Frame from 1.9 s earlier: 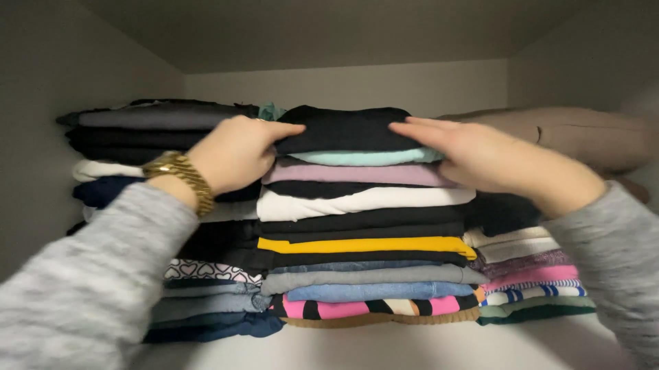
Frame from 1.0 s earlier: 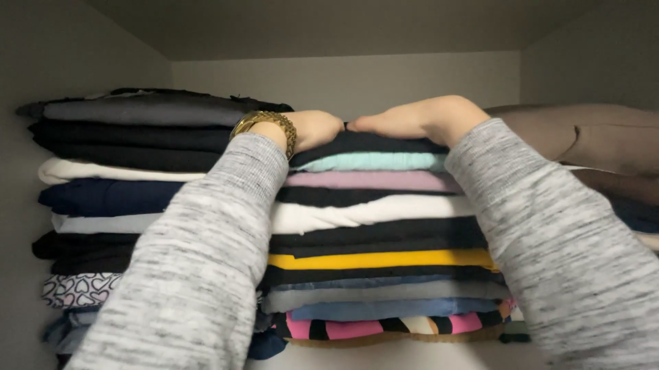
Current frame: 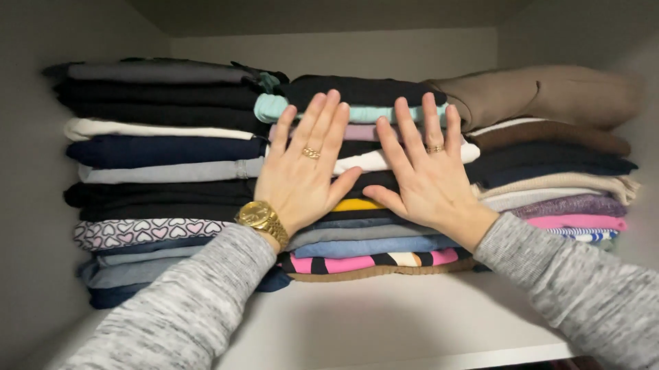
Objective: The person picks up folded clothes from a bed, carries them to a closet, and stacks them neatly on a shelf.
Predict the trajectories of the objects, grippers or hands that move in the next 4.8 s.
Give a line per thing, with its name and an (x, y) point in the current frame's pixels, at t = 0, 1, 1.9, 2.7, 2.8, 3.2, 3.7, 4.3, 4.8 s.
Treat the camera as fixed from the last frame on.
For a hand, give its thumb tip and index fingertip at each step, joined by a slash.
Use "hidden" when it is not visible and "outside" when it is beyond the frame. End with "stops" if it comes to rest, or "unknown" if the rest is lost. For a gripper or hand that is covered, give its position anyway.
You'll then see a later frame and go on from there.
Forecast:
left hand: (363, 167)/(346, 106) (356, 161)/(328, 97) (352, 224)/(351, 160) (341, 220)/(316, 166) (339, 219)/(316, 166) (315, 218)/(302, 172) (318, 284)/(270, 243) outside outside
right hand: (360, 192)/(379, 120) (377, 198)/(400, 125) (376, 227)/(374, 163) (410, 200)/(435, 156) (411, 198)/(437, 157) (438, 182)/(466, 165) (453, 211)/(461, 204) (461, 364)/(456, 320) outside/(440, 318)

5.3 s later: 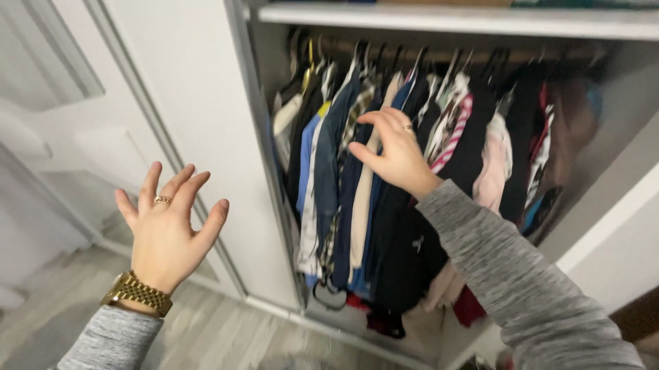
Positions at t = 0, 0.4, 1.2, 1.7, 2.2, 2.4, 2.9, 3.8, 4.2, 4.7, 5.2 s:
left hand: (224, 208)/(208, 179) (190, 317)/(177, 291) outside outside unknown
right hand: (354, 144)/(359, 122) (304, 245)/(298, 228) outside outside unknown

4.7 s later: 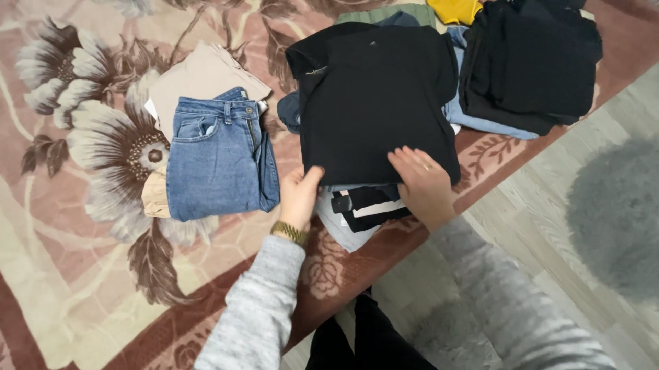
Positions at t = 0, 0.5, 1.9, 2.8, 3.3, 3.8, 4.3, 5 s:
folded black trousers: (377, 124) (374, 141) (385, 160) (426, 208) (474, 277) outside outside outside
left hand: (321, 169)/(321, 177) (330, 160)/(307, 165) (348, 159)/(337, 167) (387, 213)/(372, 194) (435, 279)/(424, 247) outside/(504, 341) outside outside
right hand: (404, 174)/(388, 155) (428, 166)/(444, 147) (427, 154)/(420, 159) (481, 213)/(469, 207) (541, 314)/(526, 298) outside outside outside

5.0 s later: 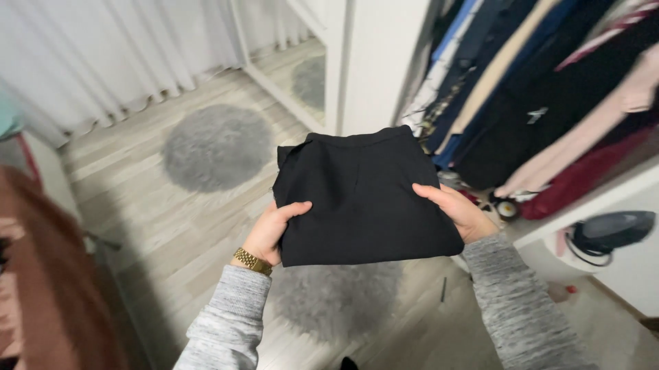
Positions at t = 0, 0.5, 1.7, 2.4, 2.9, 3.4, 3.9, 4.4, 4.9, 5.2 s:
folded black trousers: (366, 199) (458, 171) outside outside outside outside outside outside outside outside
left hand: (316, 201)/(309, 189) (406, 161)/(396, 153) outside outside outside outside outside outside outside outside
right hand: (412, 187)/(403, 185) (511, 168)/(496, 160) outside outside outside outside outside outside outside outside

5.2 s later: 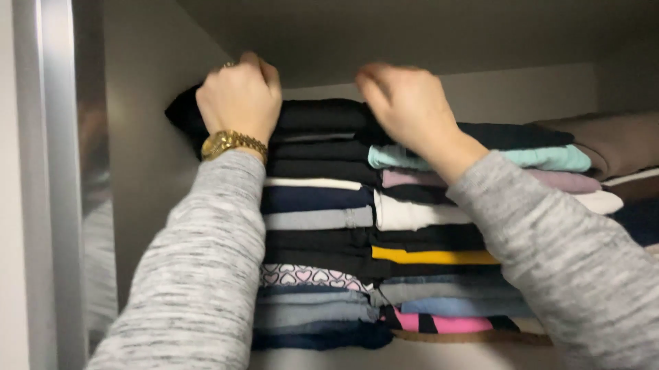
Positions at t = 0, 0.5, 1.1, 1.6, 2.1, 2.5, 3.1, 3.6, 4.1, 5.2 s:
folded black trousers: (304, 116) (296, 110) (286, 102) (286, 102) (286, 102) (286, 102) (286, 102) (286, 102) (286, 102) hidden
left hand: (261, 64)/(253, 79) (250, 81)/(233, 116) (283, 131)/(263, 80) (280, 120)/(232, 75) (266, 149)/(211, 113) (261, 191)/(209, 161) (381, 263)/(320, 223) outside outside unknown
right hand: (359, 81)/(362, 75) (355, 131)/(353, 102) (318, 165)/(314, 111) (299, 153)/(311, 96) (313, 183)/(317, 122) (357, 245)/(349, 189) (484, 275)/(485, 204) (506, 267)/(547, 187) (505, 238)/(533, 172) unknown

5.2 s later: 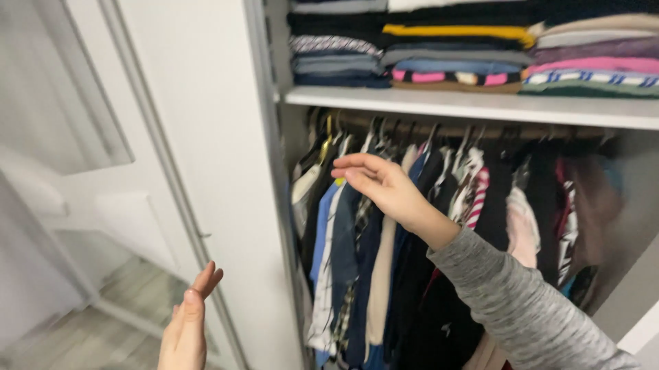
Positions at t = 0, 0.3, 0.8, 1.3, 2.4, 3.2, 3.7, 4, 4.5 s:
left hand: (189, 293)/(212, 264) outside/(166, 354) outside outside unknown
right hand: (349, 174)/(334, 164) (308, 215)/(292, 216) (225, 291)/(213, 297) outside unknown

